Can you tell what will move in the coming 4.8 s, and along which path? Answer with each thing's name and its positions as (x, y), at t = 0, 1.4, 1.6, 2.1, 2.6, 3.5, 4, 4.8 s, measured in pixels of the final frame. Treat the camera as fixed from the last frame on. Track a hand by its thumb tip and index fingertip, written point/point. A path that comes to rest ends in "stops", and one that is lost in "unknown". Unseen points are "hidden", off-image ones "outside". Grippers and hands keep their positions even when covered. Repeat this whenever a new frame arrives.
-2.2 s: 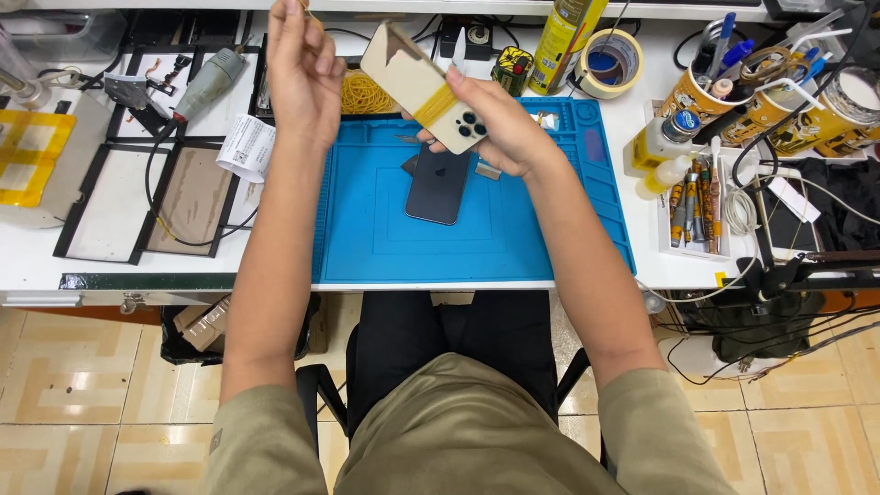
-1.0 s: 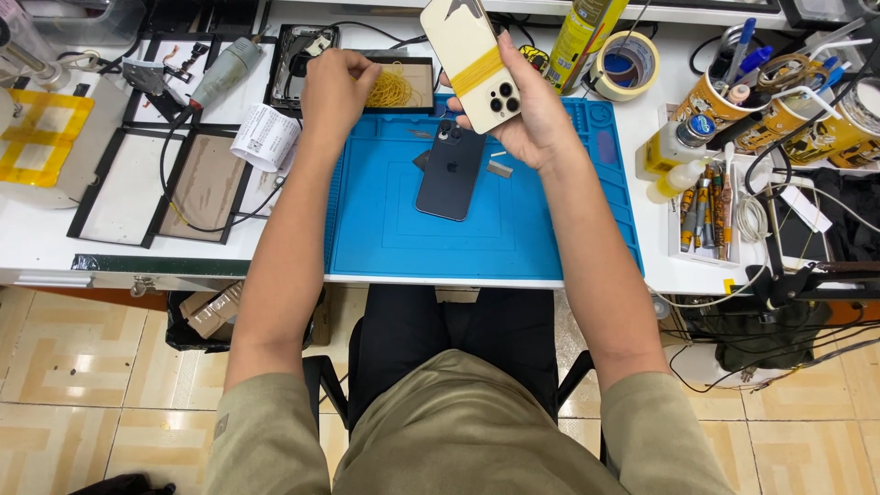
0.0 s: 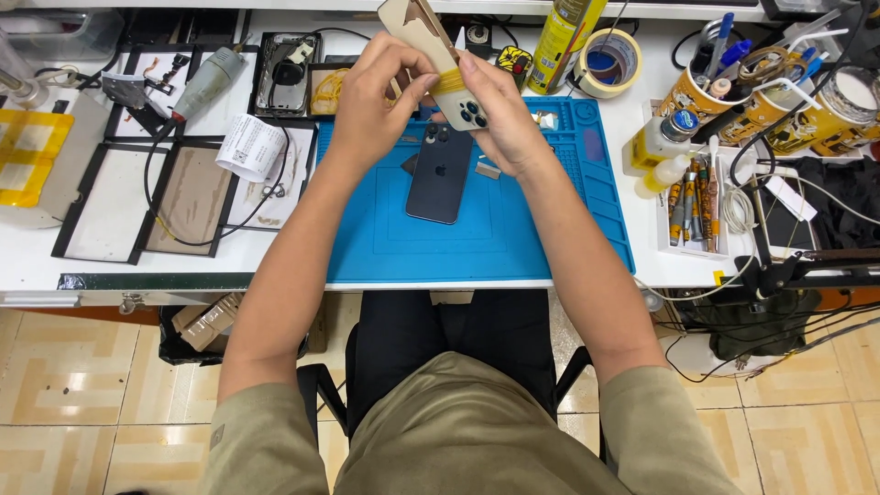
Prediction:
gold smartphone with cracked back: (433, 63) (456, 60) (482, 47) (466, 50) (433, 64) (435, 68) (400, 84) (471, 59)
yellow rubber band: hidden hidden (359, 25) (354, 76) hidden hidden hidden hidden
yellow rubber band: hidden hidden hidden hidden hidden hidden (361, 40) (367, 77)
left hand: (435, 74)/(431, 77) outside (370, 33)/(379, 38) (358, 81)/(349, 93) (401, 52)/(389, 48) (425, 75)/(422, 80) (340, 22)/(351, 26) (389, 64)/(392, 72)
right hand: (461, 61)/(427, 52) (491, 41)/(435, 60) (528, 27)/(458, 19) (514, 34)/(450, 25) (458, 63)/(429, 58) (462, 60)/(430, 58) (420, 106)/(402, 73) (509, 39)/(451, 46)

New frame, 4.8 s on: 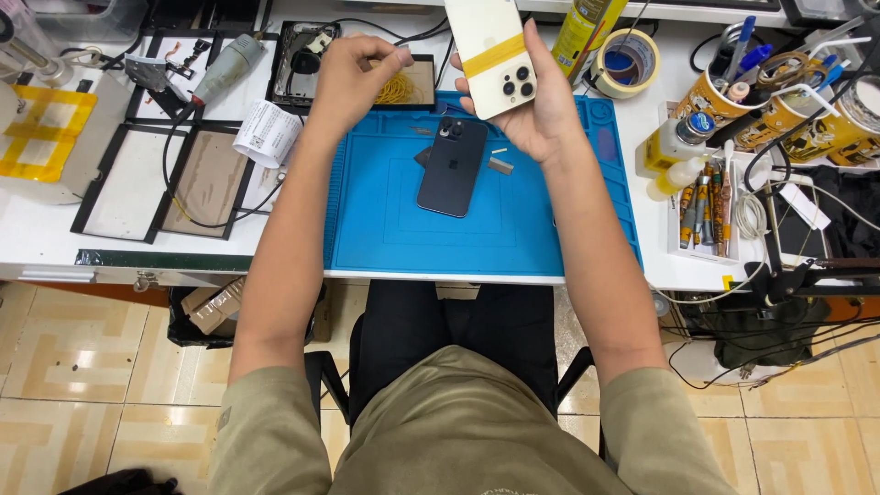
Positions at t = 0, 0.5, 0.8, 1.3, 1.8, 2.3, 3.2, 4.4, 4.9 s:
gold smartphone with cracked back: (490, 49) (478, 50) (482, 46) (454, 62) (465, 49) (434, 48) (490, 60) (453, 57) (462, 51)
yellow rubber band: (385, 65) (364, 73) hidden hidden hidden hidden hidden hidden hidden
yellow rubber band: hidden hidden hidden hidden (461, 68) (428, 66) (383, 63) hidden hidden
left hand: (408, 53)/(410, 61) (371, 75)/(357, 78) (391, 36)/(377, 37) (452, 70)/(450, 74) (452, 71)/(446, 73) (394, 23)/(406, 23) (390, 51)/(393, 55) (450, 69)/(448, 73) (458, 74)/(458, 76)
right hand: (530, 30)/(470, 36) (518, 34)/(460, 35) (522, 30)/(464, 23) (474, 58)/(444, 53) (492, 44)/(459, 34) (449, 82)/(441, 35) (525, 33)/(473, 45) (481, 52)/(447, 45) (492, 45)/(458, 32)

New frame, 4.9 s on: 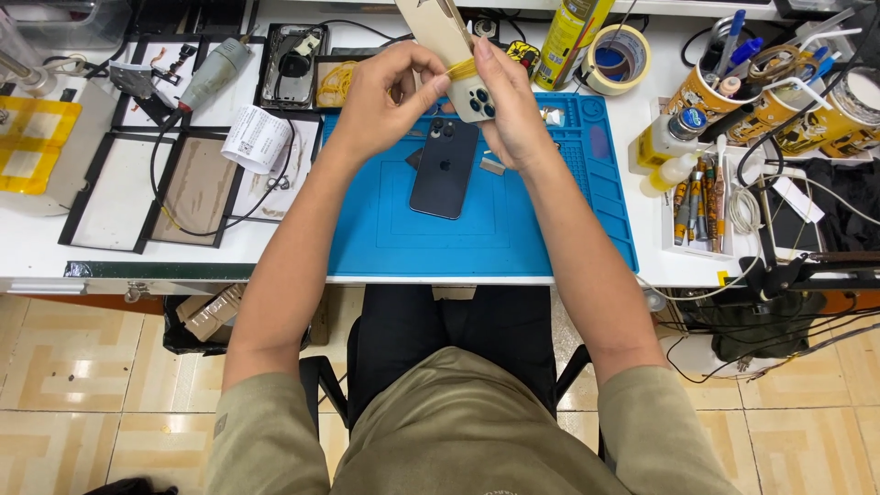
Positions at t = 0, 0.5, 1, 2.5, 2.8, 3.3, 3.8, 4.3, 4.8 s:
gold smartphone with cracked back: (448, 54) (396, 77) (459, 61) (442, 65) (443, 64) (444, 63) (443, 64) (440, 47) (414, 85)
yellow rubber band: (455, 69) (369, 28) hidden hidden hidden hidden hidden hidden hidden
yellow rubber band: hidden hidden hidden hidden hidden hidden hidden (457, 78) (356, 16)
left hand: (445, 78)/(445, 80) (336, 11)/(345, 12) (388, 35)/(391, 36) (436, 68)/(431, 73) (448, 79)/(441, 78) (446, 75)/(440, 75) (439, 72)/(437, 76) (452, 83)/(454, 83) (334, 10)/(344, 11)
right hand: (479, 48)/(444, 34) (428, 100)/(404, 67) (496, 43)/(441, 55) (467, 56)/(432, 63) (469, 53)/(436, 52) (472, 50)/(438, 50) (469, 53)/(437, 49) (465, 57)/(441, 24) (444, 88)/(414, 81)

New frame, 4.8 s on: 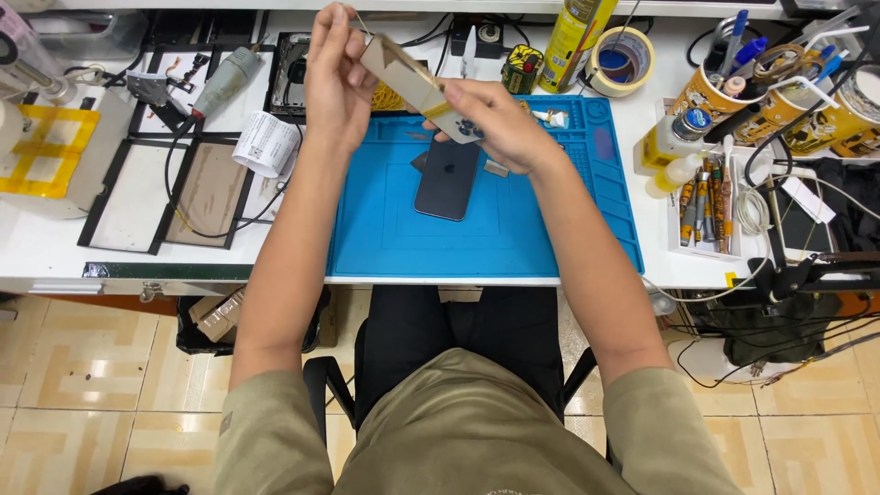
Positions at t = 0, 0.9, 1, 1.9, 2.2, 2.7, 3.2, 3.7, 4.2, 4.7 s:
gold smartphone with cracked back: (418, 89) (462, 71) (462, 70) (446, 61) (444, 64) (460, 56) (411, 62) (465, 53) (464, 61) (449, 60)
yellow rubber band: (362, 23) (383, 75) (377, 78) hidden hidden hidden hidden hidden hidden hidden
yellow rubber band: hidden hidden hidden hidden hidden (455, 75) (423, 50) (388, 23) (366, 77) (361, 72)
left hand: (340, 18)/(350, 19) (398, 68)/(397, 70) (384, 70)/(382, 77) (448, 74)/(446, 80) (447, 77)/(443, 80) (446, 74)/(441, 76) (369, 21)/(380, 16) (377, 25)/(391, 27) (381, 64)/(381, 69) (371, 66)/(359, 55)
right hand: (447, 92)/(418, 86) (494, 48)/(445, 64) (495, 45)/(445, 64) (473, 56)/(440, 62) (469, 60)/(438, 63) (488, 47)/(454, 42) (431, 98)/(421, 52) (506, 36)/(442, 48) (502, 42)/(446, 46) (497, 44)/(432, 44)

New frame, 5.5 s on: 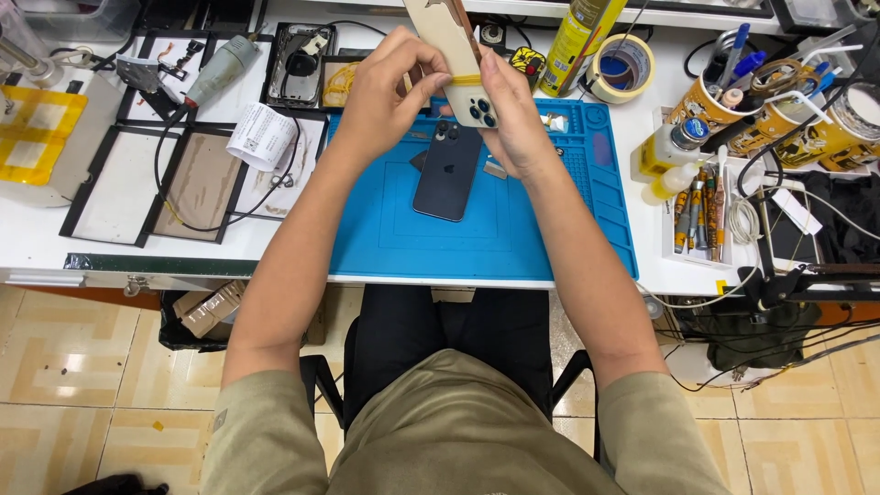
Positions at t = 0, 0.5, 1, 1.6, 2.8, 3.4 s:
gold smartphone with cracked back: (454, 56) (450, 61) (434, 38) (425, 58) (463, 71) (473, 58)
yellow rubber band: hidden hidden (451, 63) (390, 19) (385, 66) hidden
left hand: (446, 72)/(446, 74) (446, 71)/(443, 77) (444, 71)/(446, 74) (381, 21)/(394, 29) (384, 58)/(384, 68) (427, 51)/(417, 50)
right hand: (484, 59)/(448, 44) (476, 61)/(442, 48) (459, 72)/(441, 34) (451, 81)/(430, 52) (505, 45)/(444, 59) (505, 46)/(461, 38)

